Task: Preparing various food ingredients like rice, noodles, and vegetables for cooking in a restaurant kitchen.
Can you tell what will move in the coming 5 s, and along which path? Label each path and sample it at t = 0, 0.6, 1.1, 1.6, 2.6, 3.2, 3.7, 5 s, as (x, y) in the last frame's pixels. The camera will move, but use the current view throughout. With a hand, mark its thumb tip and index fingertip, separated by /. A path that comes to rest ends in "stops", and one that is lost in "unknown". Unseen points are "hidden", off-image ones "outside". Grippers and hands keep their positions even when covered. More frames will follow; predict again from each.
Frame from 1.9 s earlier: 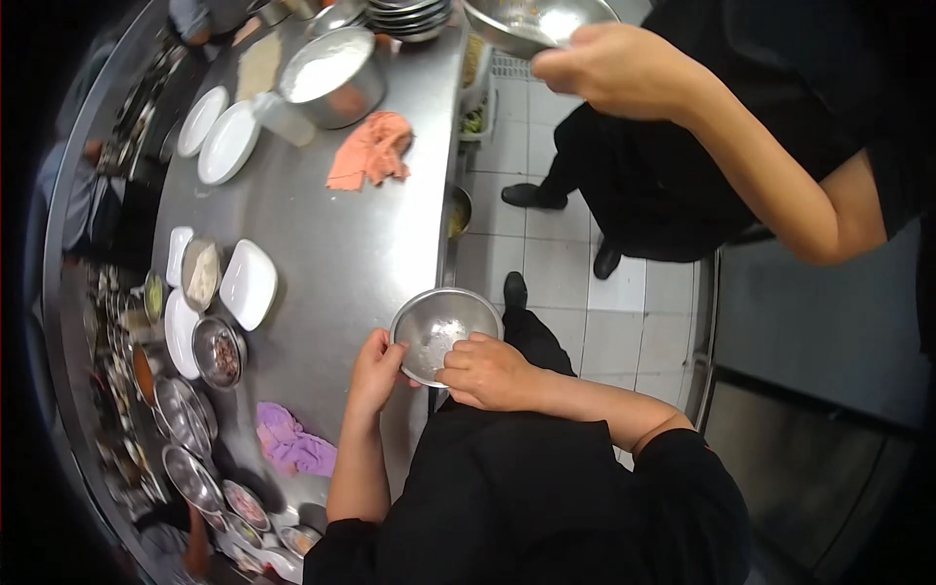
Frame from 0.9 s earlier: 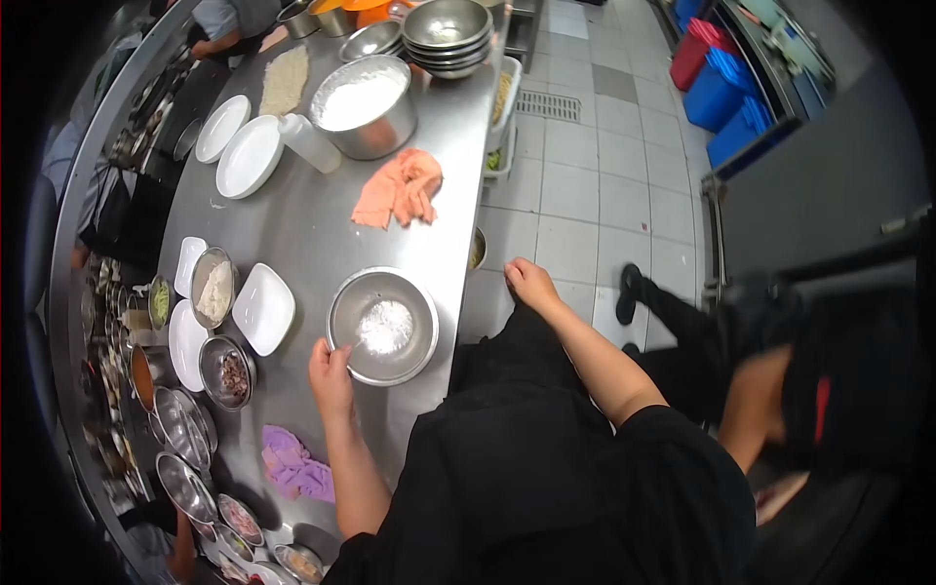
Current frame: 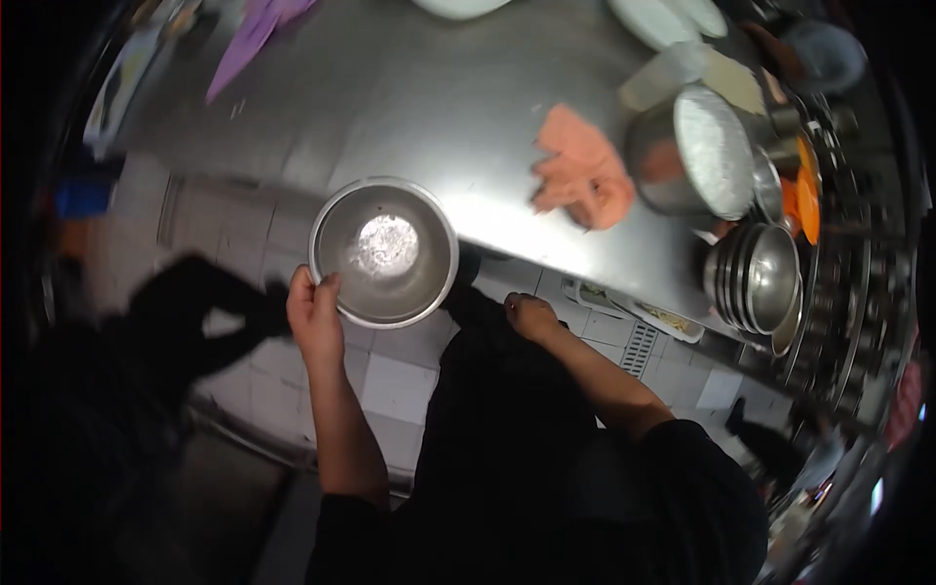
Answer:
small steel bowl: (383, 253) (487, 318) (502, 282) (496, 255) (498, 238) (508, 251) (526, 260) (560, 272)
handful of white fish balls: hidden hidden hidden hidden (494, 240) (505, 254) (524, 257) (558, 269)
left hand: (334, 277)/(333, 283) (462, 338)/(463, 344) (479, 300)/(480, 304) (471, 271)/(471, 278) (471, 255)/(473, 255) (479, 267)/(479, 274) (500, 270)/(498, 277) (531, 279)/(528, 284)
right hand: (510, 308)/(511, 307) (580, 241)/(577, 229) (487, 169)/(499, 141) (477, 157)/(489, 139) (483, 157)/(489, 143) (598, 181)/(599, 167) (576, 124)/(577, 115) (626, 173)/(634, 157)

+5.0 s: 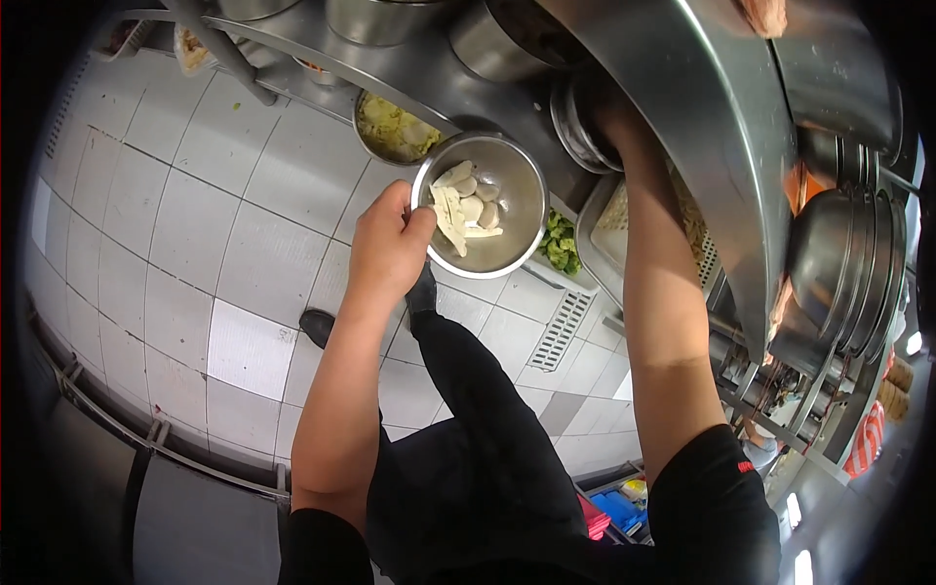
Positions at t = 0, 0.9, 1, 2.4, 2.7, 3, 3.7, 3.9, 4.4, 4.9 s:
small steel bowl: (480, 205) (497, 194) (502, 190) (440, 209) (458, 244) (696, 529) hidden hidden outside hidden
large steel mixing bowl: (886, 275) (886, 275) (886, 275) (886, 275) (886, 275) (886, 275) (886, 275) (885, 234) (890, 238) hidden
handful of white fish balls: (477, 199) (499, 191) (504, 187) (444, 213) hidden hidden hidden hidden hidden hidden
handful of pale food slices: (450, 214) (474, 201) (480, 198) (416, 220) (423, 241) (418, 366) hidden hidden hidden hidden
handful of brown meat pieces: hidden hidden hidden hidden (481, 262) (570, 445) hidden hidden outside hidden
left hand: (425, 211)/(418, 220) (453, 197)/(440, 206) (455, 193)/(441, 202) (389, 225)/(381, 236) (385, 246)/(387, 247) (346, 302)/(355, 287) unknown
right hand: (600, 88)/(615, 72) (595, 138)/(597, 121) (595, 154)/(595, 132) (709, 98)/(690, 62) (515, 200)/(492, 207) (705, 440)/(713, 418) (817, 246)/(822, 234) (802, 251)/(803, 246) (805, 254)/(811, 258) (884, 272)/(881, 274)

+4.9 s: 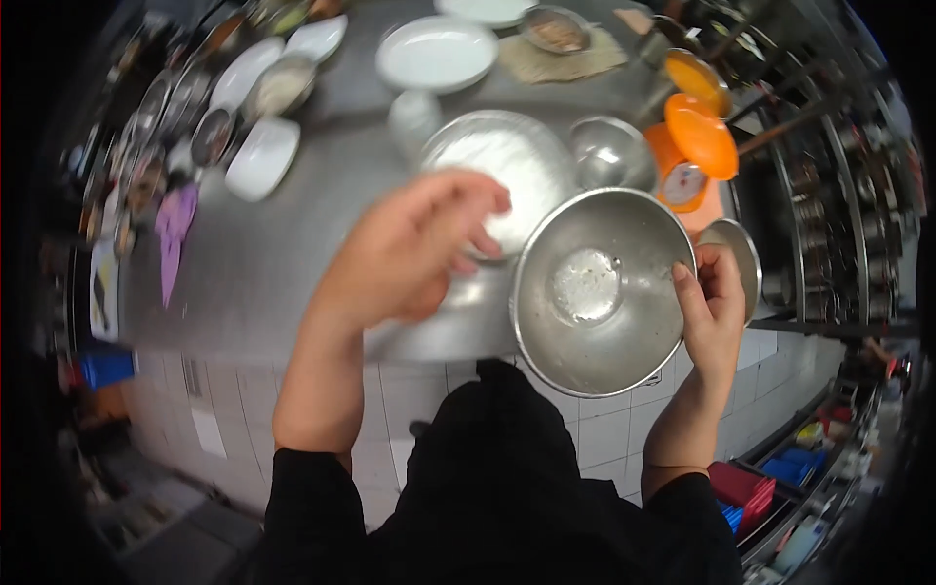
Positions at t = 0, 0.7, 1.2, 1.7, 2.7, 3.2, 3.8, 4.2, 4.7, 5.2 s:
small steel bowl: (556, 31) (556, 31) (556, 31) (556, 31) (556, 31) (556, 31) (556, 31) (556, 31) (557, 25) (593, 24)
large steel mixing bowl: (604, 291) (421, 389) (440, 332) (436, 336) (417, 309) (421, 331) (441, 365) (441, 409) (410, 29) (529, 66)
handful of brown meat pieces: (556, 34) (556, 34) (556, 34) (556, 34) (556, 34) (556, 34) (556, 34) (556, 34) (555, 29) (595, 27)
handful of chopped cabbage: (445, 311) (445, 311) (455, 279) (447, 309) (411, 322) (417, 337) (433, 367) (438, 412) (401, 23) (530, 42)
handful of shredded carrot: (389, 311) (389, 311) (389, 311) (389, 311) (389, 311) (417, 347) (436, 373) (439, 478) (411, 18) (535, 43)
left hand: (483, 200)/(502, 199) (416, 395)/(402, 382) (432, 332)/(421, 317) (425, 329)/(415, 319) (396, 306)/(399, 298) (399, 326)/(401, 320) (417, 358)/(417, 351) (387, 365)/(397, 356) (355, 18)/(363, 32) (502, 37)/(497, 50)
right hand: (681, 267)/(687, 265) (482, 313)/(484, 291) (469, 264)/(474, 237) (476, 281)/(485, 263) (424, 238)/(426, 228) (499, 288)/(492, 281) (464, 356)/(463, 351) (591, 368)/(587, 368) (571, 53)/(586, 35) (600, 49)/(613, 52)

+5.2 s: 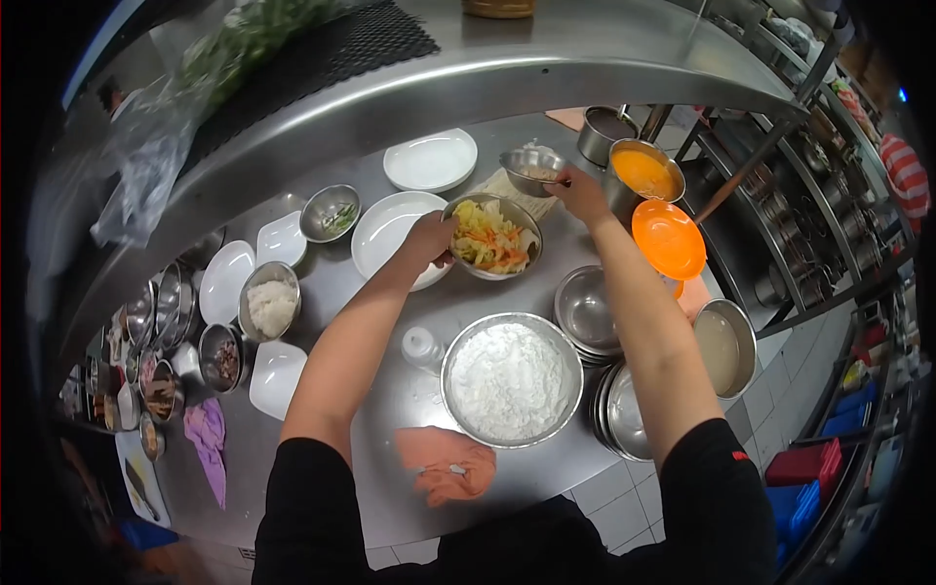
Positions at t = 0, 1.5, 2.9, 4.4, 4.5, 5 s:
small steel bowl: (534, 170) (616, 324) hidden hidden hidden hidden
large steel mixing bowl: (491, 237) (615, 331) hidden hidden hidden hidden
large steel mixing bowl: (635, 411) (602, 442) (661, 442) (670, 432) (668, 435) (675, 422)
bunch of thick noodles: (643, 420) (643, 420) (643, 420) (643, 420) (643, 420) (644, 396)
left hand: (457, 219)/(457, 229) (573, 532)/(529, 507) (651, 467)/(635, 460) (660, 457)/(644, 449) (659, 460)/(643, 451) (662, 448)/(646, 436)
right hand: (547, 187)/(559, 182) (665, 402)/(676, 393) (622, 301)/(616, 280) (618, 300)/(610, 280) (573, 337)/(561, 320) (576, 301)/(567, 279)

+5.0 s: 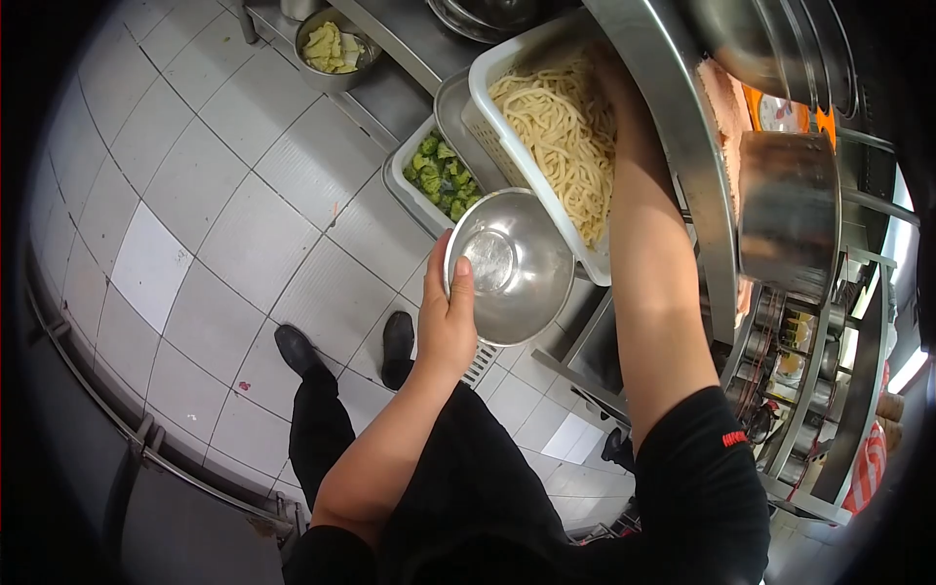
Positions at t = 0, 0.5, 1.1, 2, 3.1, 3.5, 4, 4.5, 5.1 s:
large steel mixing bowl: (509, 266) (471, 276) (382, 205) outside stops
bunch of thick noodles: (559, 139) (517, 129) (530, 117) (517, 156) (586, 146) (571, 143) (544, 129) (526, 129) (522, 128)
left hand: (460, 261)/(447, 238) (426, 271)/(413, 254) (230, 249)/(280, 203) (472, 93)/(458, 91) (541, 29)/(531, 32) (554, 78)/(539, 74) (544, 84)/(533, 70) (522, 85)/(505, 84) (518, 102)/(515, 67)
right hand: (591, 46)/(612, 31) (509, 179)/(560, 147) (516, 140)/(548, 132) (504, 138)/(522, 117) (603, 133)/(615, 124) (595, 124)/(602, 114) (610, 137)/(611, 125) (600, 126)/(582, 105) (554, 146)/(573, 143)

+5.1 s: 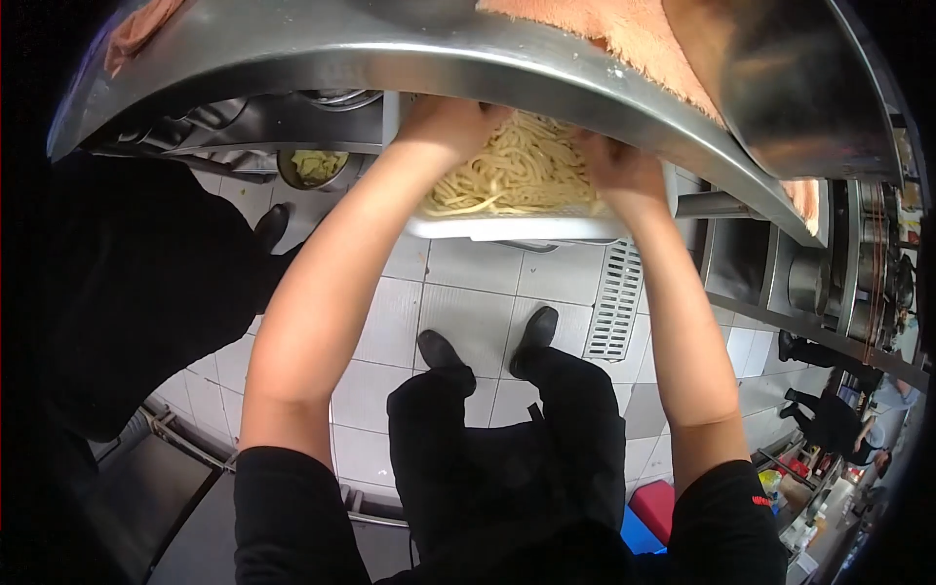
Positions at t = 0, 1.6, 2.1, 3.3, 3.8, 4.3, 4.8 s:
bunch of thick noodles: (516, 168) (524, 156) (507, 194) hidden (467, 165) hidden hidden
left hand: (516, 115)/(492, 79) (470, 64)/(456, 46) (499, 168)/(481, 141) (438, 108)/(463, 101) (411, 51)/(455, 56) (347, 197)/(344, 188) unknown
right hand: (575, 134)/(597, 111) (598, 113)/(615, 61) (532, 174)/(513, 138) (481, 158)/(501, 142) (513, 125)/(533, 115) (507, 139)/(489, 114) (503, 124)/(501, 114)

